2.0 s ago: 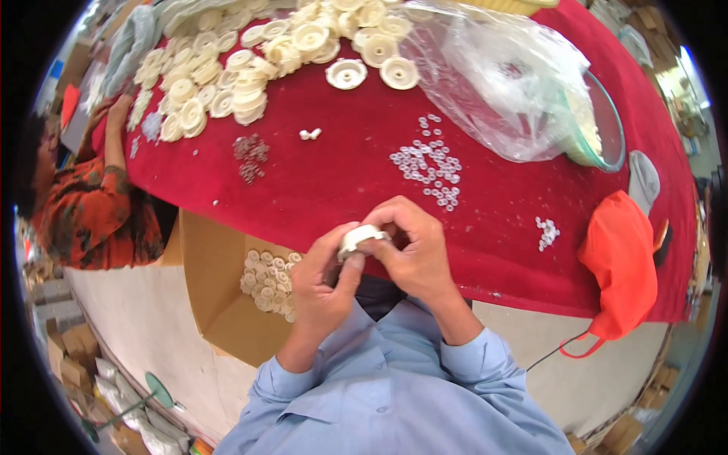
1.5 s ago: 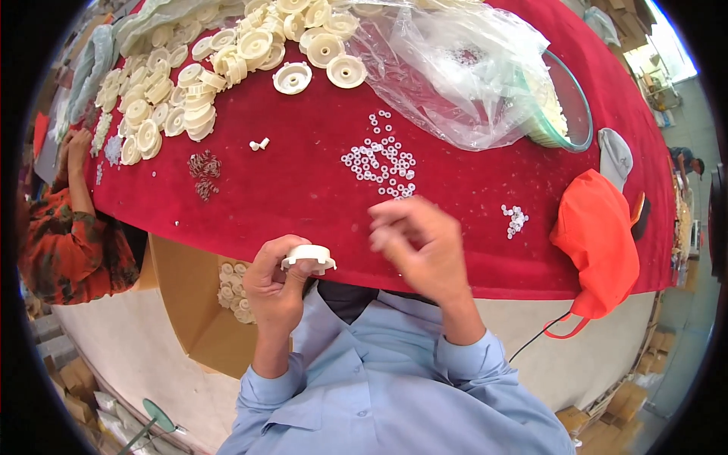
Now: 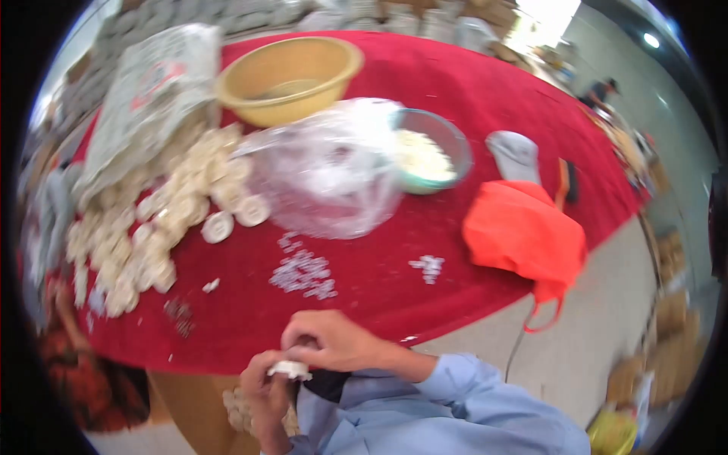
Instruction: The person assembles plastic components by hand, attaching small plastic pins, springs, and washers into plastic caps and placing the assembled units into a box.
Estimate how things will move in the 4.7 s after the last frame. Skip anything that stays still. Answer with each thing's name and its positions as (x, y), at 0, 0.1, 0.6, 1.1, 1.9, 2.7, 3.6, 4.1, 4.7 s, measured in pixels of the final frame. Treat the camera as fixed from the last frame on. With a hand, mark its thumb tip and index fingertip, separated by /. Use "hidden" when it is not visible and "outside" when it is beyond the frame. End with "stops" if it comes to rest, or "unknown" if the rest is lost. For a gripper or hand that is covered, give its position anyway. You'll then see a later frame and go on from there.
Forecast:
cream plastic cap: (289, 370) (295, 365) (329, 355) (327, 352) (311, 354) (297, 404) (282, 394) (284, 398) (287, 402)
small translucent washer: hidden hidden hidden hidden hidden (292, 392) (275, 386) hidden hidden
left hand: (285, 368)/(283, 358) (286, 360)/(285, 353) (318, 355)/(325, 341) (310, 355)/(317, 339) (303, 356)/(296, 348) (301, 401)/(292, 399) (285, 394)/(268, 387) (292, 391)/(265, 385) (301, 392)/(266, 388)
right hand: (292, 352)/(292, 347) (301, 348)/(301, 341) (332, 345)/(328, 340) (322, 342)/(319, 337) (310, 343)/(307, 340) (297, 391)/(280, 374) (302, 412)/(277, 380) (307, 418)/(277, 383) (309, 395)/(277, 385)

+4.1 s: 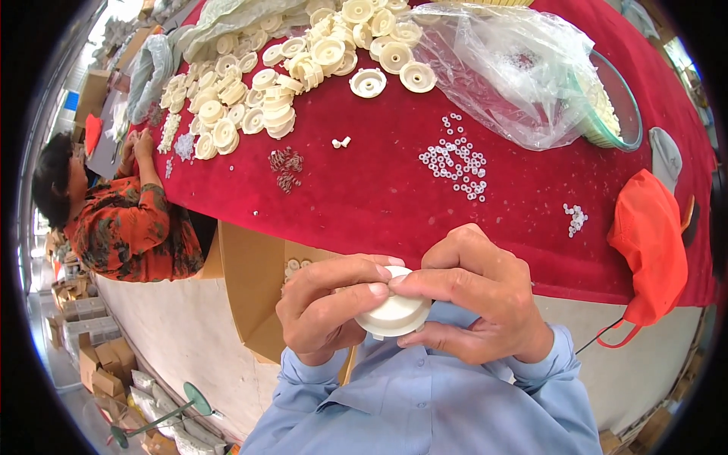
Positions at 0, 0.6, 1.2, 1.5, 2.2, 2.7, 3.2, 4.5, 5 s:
cream plastic cap: (394, 305) (394, 312) (398, 309) (399, 310) (396, 314) (389, 316) (380, 319) hidden hidden
small white plastic pin: (336, 143) (336, 143) (336, 143) (336, 143) (336, 143) (336, 143) (336, 143) (336, 143) (345, 160)
small translucent washer: hidden hidden (391, 299) (392, 296) (392, 298) (385, 308) (375, 306) hidden hidden
left hand: (402, 297)/(379, 282) (413, 303)/(379, 287) (394, 305)/(380, 301) (399, 305)/(382, 302) (400, 309)/(378, 303) (393, 314)/(368, 311) (377, 310)/(372, 318) (291, 200)/(275, 195) (306, 181)/(292, 183)
right hand: (405, 337)/(401, 284) (421, 309)/(402, 288) (414, 300)/(401, 278) (397, 298)/(398, 282) (407, 309)/(402, 296) (398, 305)/(404, 298) (390, 311)/(396, 308) (346, 160)/(343, 135) (340, 151)/(337, 139)

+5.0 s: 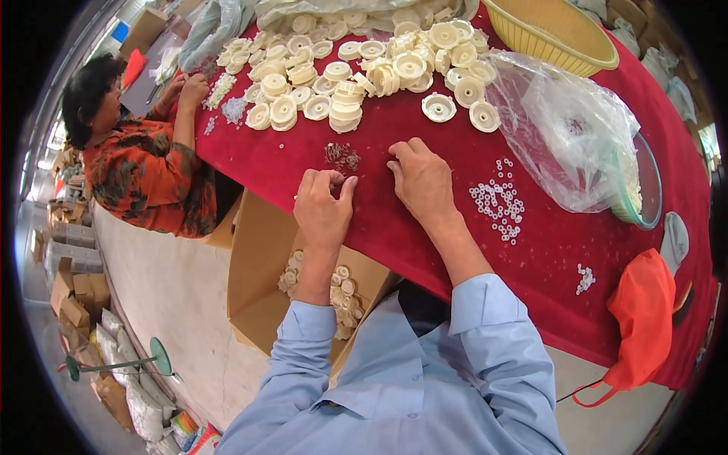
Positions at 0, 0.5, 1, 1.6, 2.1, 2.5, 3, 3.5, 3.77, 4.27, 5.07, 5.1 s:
small white plastic pin: (400, 172) (404, 190) (408, 208) hidden hidden hidden hidden hidden hidden hidden (444, 218) (444, 218)
small metal spring: hidden (348, 189) (393, 203) (407, 207) (408, 207) (411, 211) (406, 203) (384, 206) (374, 207) hidden hidden hidden
left hand: (353, 182)/(339, 179) (357, 196)/(352, 186) (382, 204)/(382, 198) (398, 210)/(397, 208) (399, 211)/(398, 215) (401, 208)/(399, 217) (398, 202)/(393, 203) (404, 198)/(389, 159) (394, 207)/(380, 166) (376, 218)/(365, 199) (382, 224)/(381, 211) (381, 224)/(382, 210)
right hand: (394, 163)/(394, 151) (411, 155)/(415, 154) (410, 206)/(408, 200) (413, 209)/(416, 208) (414, 214)/(416, 209) (417, 216)/(416, 207) (422, 211)/(426, 202) (486, 179)/(482, 178) (486, 180)/(482, 177) (466, 187)/(463, 184) (486, 213)/(481, 190) (491, 212)/(487, 192)

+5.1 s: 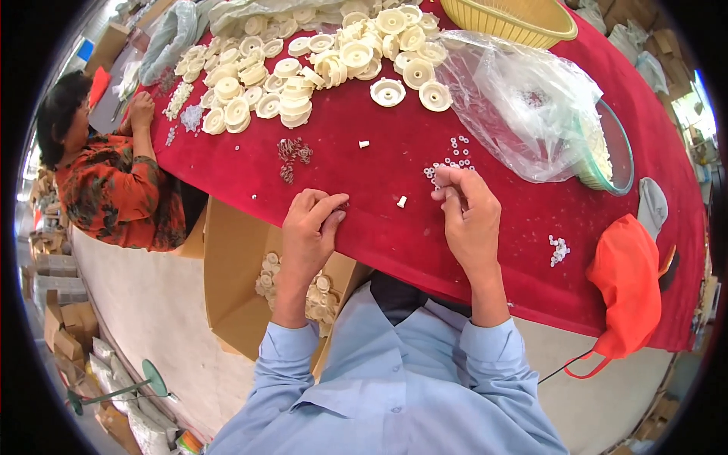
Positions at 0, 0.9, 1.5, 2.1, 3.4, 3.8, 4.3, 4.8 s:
cream plastic cap: (387, 92) (387, 92) (387, 92) (387, 92) (387, 92) (391, 101) (410, 212) (418, 218)
small white plastic pin: (402, 201) (414, 196) (386, 220) (385, 230) (424, 221) (432, 218) (423, 223) (422, 227)
small metal spring: hidden (320, 201) (376, 221) (379, 229) (417, 215) (424, 210) (417, 217) hidden
left hand: (340, 214)/(339, 200) (328, 202)/(327, 196) (370, 225)/(368, 215) (372, 223)/(377, 228) (373, 86)/(356, 85) (382, 102)/(368, 99) (407, 218)/(402, 200) (410, 227)/(410, 213)
right hand: (449, 191)/(443, 170) (414, 198)/(420, 191) (392, 220)/(387, 214) (392, 233)/(387, 223) (423, 231)/(427, 224) (430, 226)/(434, 218) (424, 230)/(427, 223) (421, 234)/(431, 222)

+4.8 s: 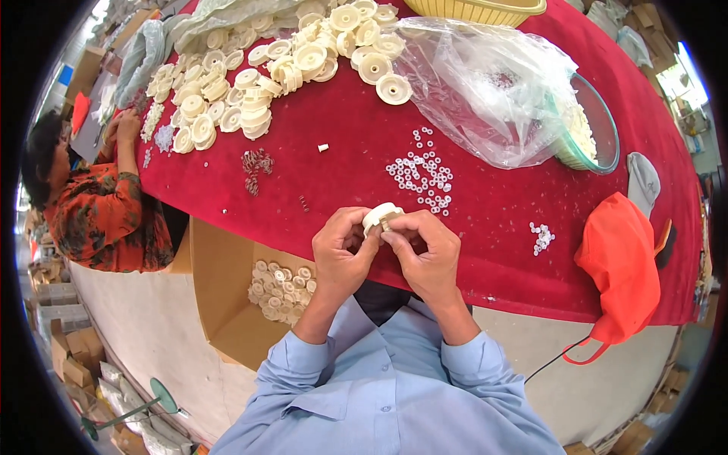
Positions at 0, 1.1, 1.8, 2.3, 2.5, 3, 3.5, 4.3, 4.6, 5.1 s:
cream plastic cap: (382, 217) (377, 248) (376, 262) (378, 302) (376, 300) (363, 298) (364, 298) hidden hidden hidden
small white plastic pin: (386, 226) hidden (377, 252) (379, 287) (378, 286) (367, 286) hidden hidden hidden hidden
small translucent washer: hidden hidden (423, 231) (379, 282) (378, 281) (368, 284) hidden hidden hidden hidden
left hand: (376, 227)/(374, 212) (379, 250)/(377, 236) (370, 247)/(370, 246) (374, 287)/(372, 283) (376, 287)/(371, 280) (379, 293)/(358, 274) (377, 291)/(359, 284) (263, 279)/(257, 263) (311, 210)/(326, 181) (329, 206)/(327, 197)
right hand: (386, 233)/(395, 221) (451, 222)/(454, 210) (434, 230)/(435, 225) (398, 278)/(388, 271) (393, 287)/(381, 276) (380, 317)/(375, 283) (379, 314)/(381, 287) (359, 247)/(361, 231) (344, 140)/(333, 127) (339, 146)/(334, 142)

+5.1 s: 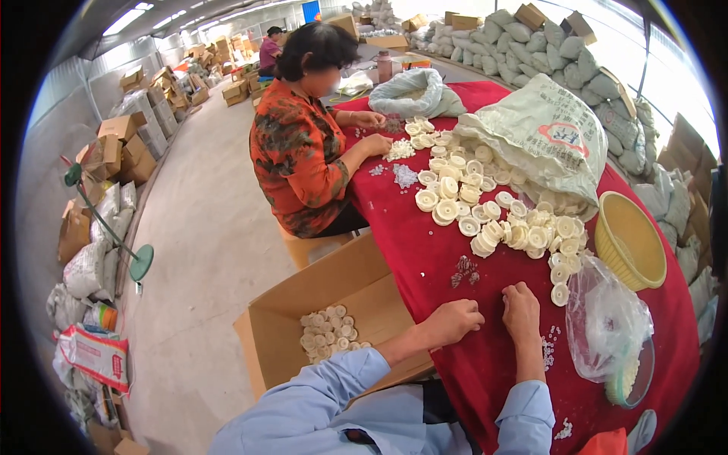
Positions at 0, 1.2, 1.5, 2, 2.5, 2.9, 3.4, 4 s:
bunch of cream plastic caps: (526, 235) (526, 235) (526, 235) (526, 235) (526, 235) (526, 235) (512, 224) (524, 268)
small white plastic pin: hidden (509, 347) (500, 351) (497, 359) (500, 365) stops
small metal spring: hidden (494, 346) (490, 351) (491, 359) (492, 365) (504, 363) stops
left hand: (474, 327)/(479, 321) (487, 350)/(491, 341) (486, 346)/(488, 344) (491, 352)/(489, 358) (494, 356)/(488, 364) (501, 360)/(506, 358) (535, 223)/(536, 197) (515, 296)/(542, 270)
right hand: (506, 299)/(506, 293) (502, 351)/(510, 345) (493, 356)/(501, 350) (488, 364)/(498, 359) (491, 368)/(503, 365) (499, 366)/(507, 364) (498, 368)/(503, 369) (497, 367)/(502, 368)

